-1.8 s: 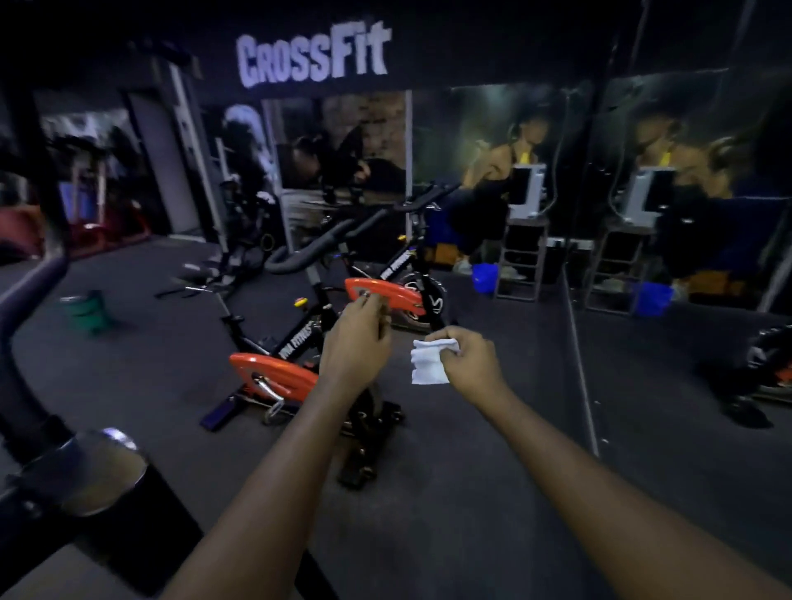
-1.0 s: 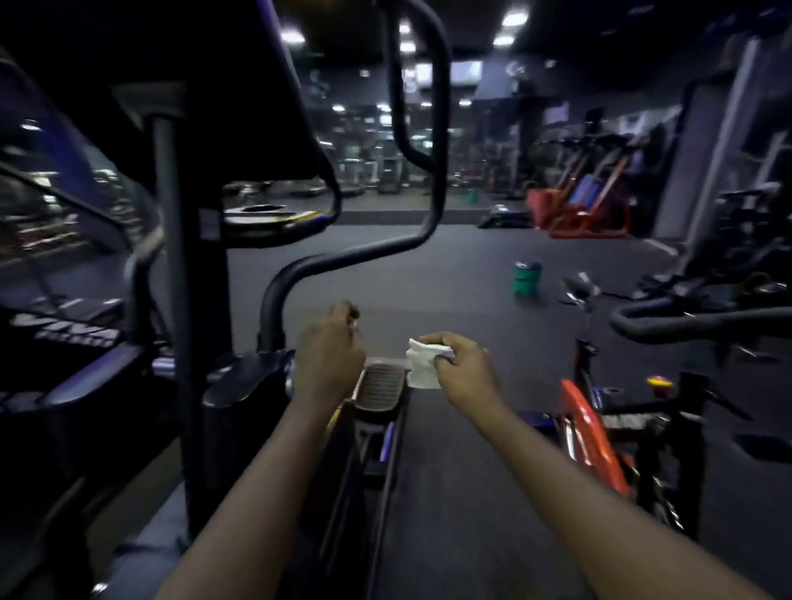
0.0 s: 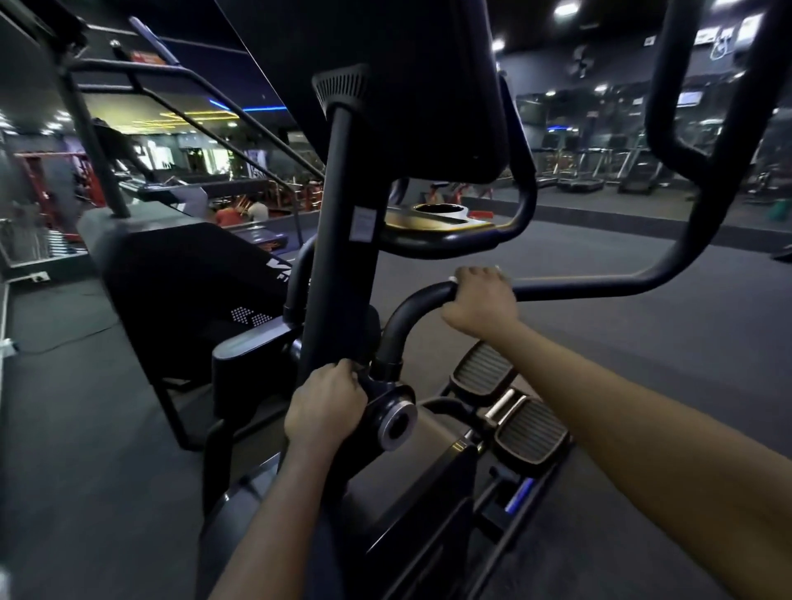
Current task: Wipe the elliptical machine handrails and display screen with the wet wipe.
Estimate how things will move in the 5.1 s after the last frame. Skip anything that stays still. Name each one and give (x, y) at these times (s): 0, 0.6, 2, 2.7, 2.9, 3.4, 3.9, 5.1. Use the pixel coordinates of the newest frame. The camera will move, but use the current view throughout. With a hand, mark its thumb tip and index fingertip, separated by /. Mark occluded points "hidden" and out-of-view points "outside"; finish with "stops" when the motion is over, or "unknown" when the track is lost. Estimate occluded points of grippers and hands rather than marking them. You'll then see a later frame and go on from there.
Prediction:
white wet wipe: (493, 271) (533, 282) (470, 304) (620, 266) (534, 265) (609, 270) (616, 267) (685, 228)
left hand: (349, 371)/(354, 376) (343, 376)/(355, 375) (342, 371)/(359, 362) (463, 263)/(449, 277) (461, 263)/(448, 280) (462, 265)/(452, 282) (531, 259)/(516, 272) (547, 256)/(539, 266)
right hand: (447, 306)/(457, 289) (492, 288)/(514, 268) (497, 288)/(478, 280) (580, 279)/(591, 269) (502, 309)/(503, 276) (578, 275)/(578, 267) (587, 293)/(600, 263) (744, 179)/(685, 211)

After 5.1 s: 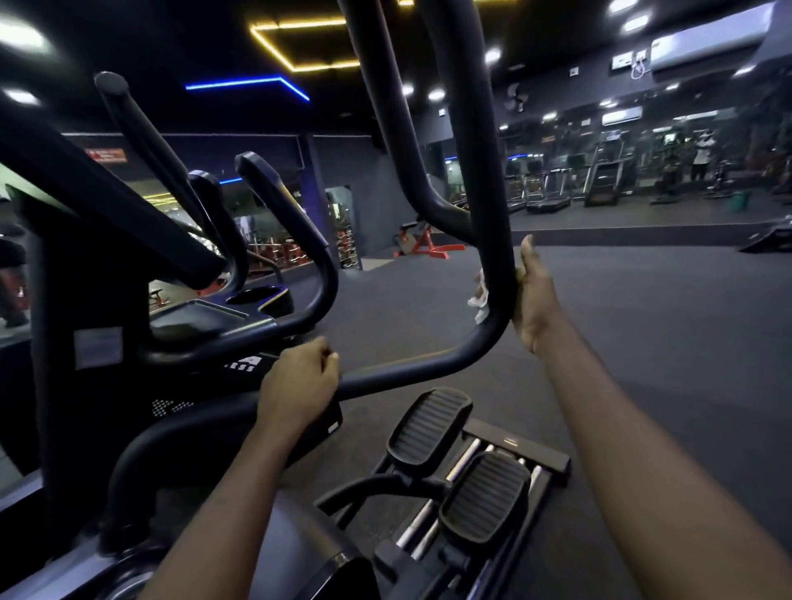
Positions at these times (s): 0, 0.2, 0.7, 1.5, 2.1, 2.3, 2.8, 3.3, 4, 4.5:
white wet wipe: (481, 298) (466, 326) (513, 185) (504, 197) (491, 214) (497, 236) (487, 196) (444, 179) (447, 187) (428, 128)
left hand: (332, 352)/(326, 364) (405, 289)/(402, 278) (486, 157)/(448, 108) (483, 149)/(463, 116) (487, 148)/(468, 132) (491, 147)/(466, 131) (504, 142)/(458, 130) (497, 144)/(463, 134) (506, 141)/(472, 128) (508, 121)/(491, 107)
right hand: (525, 237)/(476, 279) (516, 284)/(476, 305) (506, 198)/(489, 195) (512, 208)/(496, 184) (493, 238)/(485, 201) (502, 263)/(492, 228) (494, 223)/(481, 183) (455, 197)/(434, 177) (457, 195)/(432, 173) (443, 139)/(412, 113)

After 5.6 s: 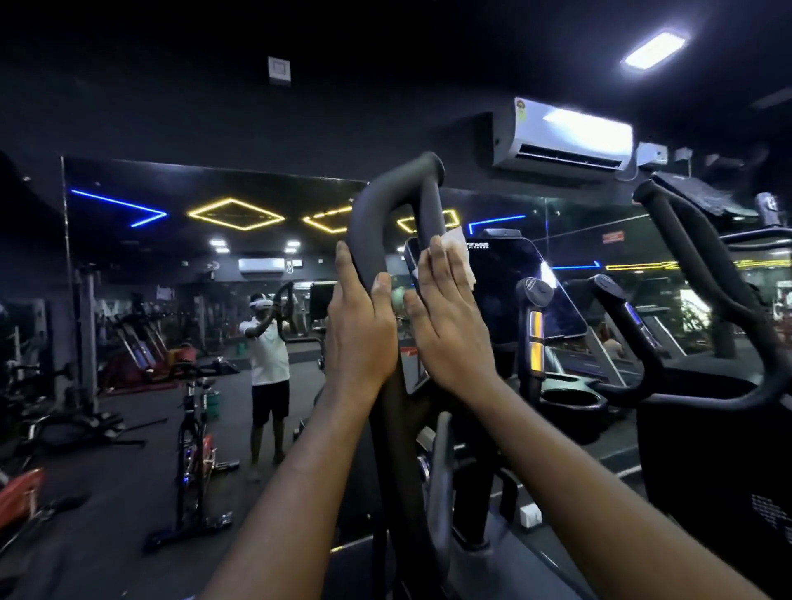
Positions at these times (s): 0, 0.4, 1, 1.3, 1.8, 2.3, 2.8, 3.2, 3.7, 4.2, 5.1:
white wet wipe: (457, 251) (446, 219) (442, 154) (420, 150) (406, 151) (383, 190) (365, 188) (370, 206) (376, 228) (375, 244) (347, 255)
left hand: (382, 272)/(344, 235) (381, 227)/(347, 200) (379, 216)/(360, 194) (377, 218)/(355, 204) (363, 219)/(347, 207) (379, 183)/(364, 149) (372, 221)/(388, 191) (396, 213)/(385, 153) (363, 244)/(371, 190) (389, 254)/(386, 198) (325, 217)/(333, 207)
right hand: (409, 291)/(425, 249) (409, 263)/(422, 212) (461, 178)/(452, 143) (439, 188)/(413, 156) (414, 183)/(384, 158) (402, 169)/(397, 154) (428, 221)/(429, 253) (426, 228)/(432, 256) (426, 233)/(434, 255) (428, 240)/(437, 257) (360, 233)/(373, 239)

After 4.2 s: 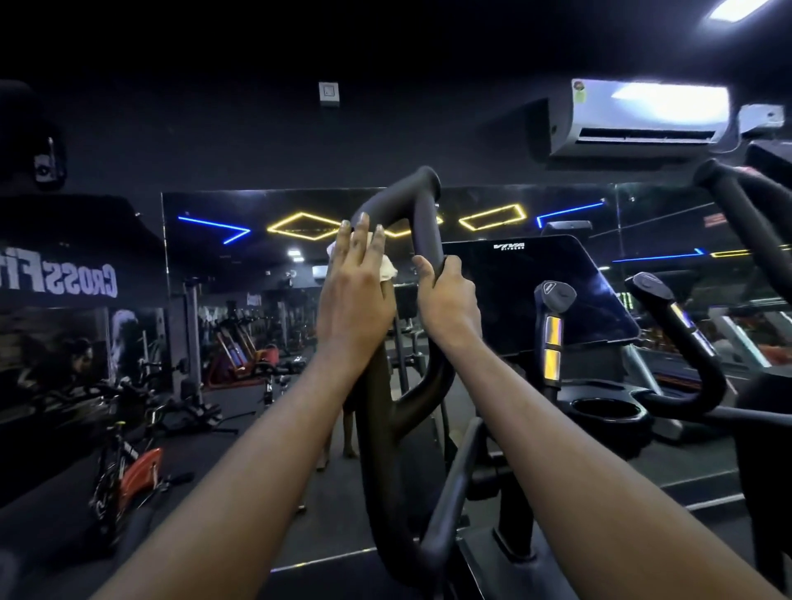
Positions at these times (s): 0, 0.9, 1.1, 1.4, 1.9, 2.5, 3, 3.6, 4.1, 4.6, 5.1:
white wet wipe: (365, 262) (324, 277) (335, 274) (354, 279) (370, 269) (367, 277) (389, 360) (374, 473) (348, 449) (329, 320) (332, 251)
left hand: (379, 271)/(373, 220) (294, 248)/(309, 236) (329, 262)/(304, 220) (328, 253)/(321, 240) (390, 298)/(350, 239) (362, 298)/(342, 246) (372, 382)/(363, 320) (377, 492)/(360, 439) (358, 450)/(383, 468) (325, 318)/(341, 318) (322, 258)/(340, 255)
right hand: (419, 255)/(436, 269) (337, 256)/(351, 260) (355, 256)/(362, 265) (364, 262)/(381, 271) (387, 248)/(386, 270) (416, 309)/(449, 250) (416, 311)/(453, 251) (423, 347)/(459, 290) (427, 348)/(458, 294) (427, 348)/(459, 298) (432, 351)/(454, 305)

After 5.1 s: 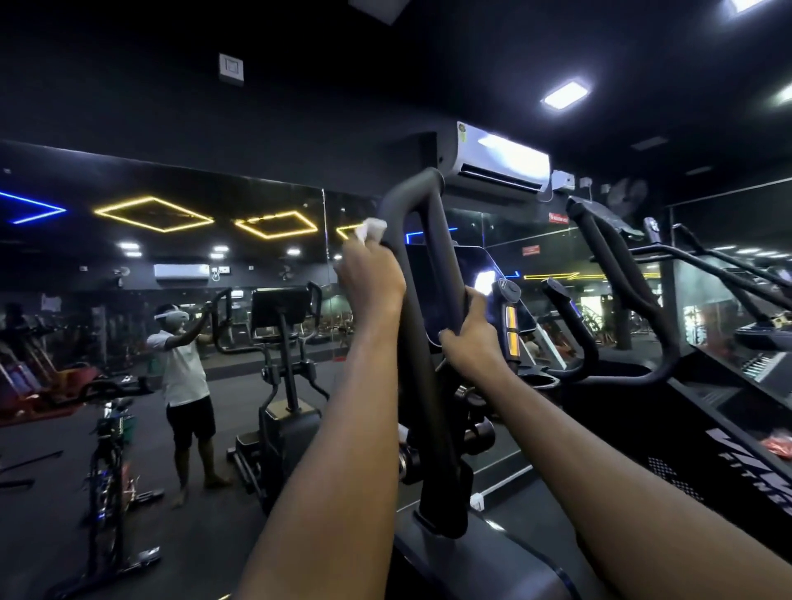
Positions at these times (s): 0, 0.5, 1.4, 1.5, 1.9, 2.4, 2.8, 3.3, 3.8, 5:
white wet wipe: (369, 231) (362, 234) (463, 310) (465, 312) (479, 364) (462, 286) (450, 229) (458, 228) (481, 340) (506, 285)
left hand: (361, 237)/(372, 236) (362, 244)/(380, 254) (459, 311)/(463, 255) (462, 312)/(463, 251) (421, 251)/(403, 203) (415, 268)/(400, 208) (416, 262)/(393, 210) (419, 264)/(395, 213) (421, 283)/(385, 241) (514, 323)/(503, 311)
right hand: (445, 329)/(462, 290) (442, 324)/(462, 288) (480, 293)/(479, 301) (473, 289)/(473, 301) (504, 362)/(498, 360) (463, 292)/(443, 291) (449, 237)/(426, 237) (456, 241)/(454, 233) (483, 349)/(476, 345) (516, 298)/(501, 278)

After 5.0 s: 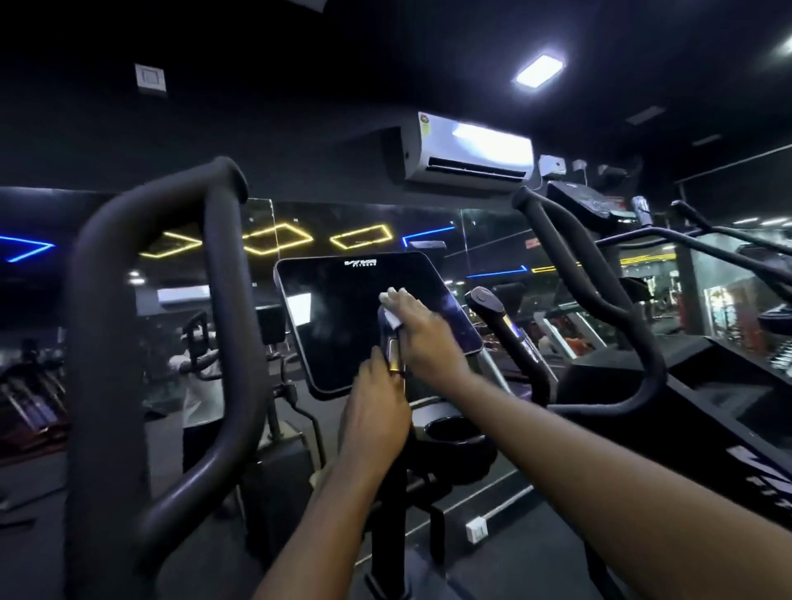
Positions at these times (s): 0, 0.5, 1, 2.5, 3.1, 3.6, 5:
white wet wipe: (392, 309) (408, 322) (399, 304) (412, 434) (389, 427) (374, 455) (489, 294)
left hand: (394, 366)/(386, 347) (399, 372)/(384, 335) (401, 376)/(384, 341) (399, 347)/(389, 302) (406, 359)/(409, 306) (403, 359)/(406, 305) (455, 292)/(463, 271)
right hand: (406, 326)/(387, 300) (405, 346)/(387, 319) (416, 315)/(386, 312) (397, 441)/(382, 425) (333, 466)/(395, 425) (411, 432)/(370, 444) (467, 317)/(470, 286)

